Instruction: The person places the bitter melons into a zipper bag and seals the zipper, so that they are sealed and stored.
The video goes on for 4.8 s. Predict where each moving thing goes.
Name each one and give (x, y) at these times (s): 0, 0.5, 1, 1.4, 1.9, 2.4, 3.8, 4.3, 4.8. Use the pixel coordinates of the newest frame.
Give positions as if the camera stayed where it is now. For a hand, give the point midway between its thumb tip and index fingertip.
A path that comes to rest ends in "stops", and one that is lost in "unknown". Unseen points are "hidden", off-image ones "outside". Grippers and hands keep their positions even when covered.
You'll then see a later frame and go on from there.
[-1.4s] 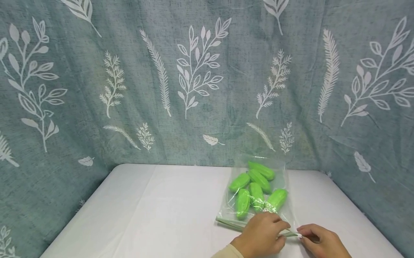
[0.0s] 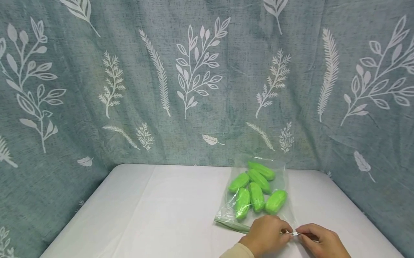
left hand: (294, 230) (294, 228) (295, 227) (292, 227) (287, 226) (289, 225) (283, 222) (280, 220) (274, 217)

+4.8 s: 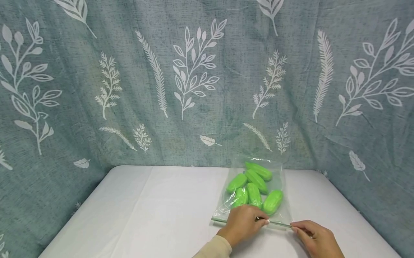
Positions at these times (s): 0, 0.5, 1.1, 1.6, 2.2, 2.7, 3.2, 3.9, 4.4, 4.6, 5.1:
left hand: (271, 217) (266, 215) (261, 215) (256, 215) (247, 213) (242, 212) (238, 212) (235, 211) (233, 212) stops

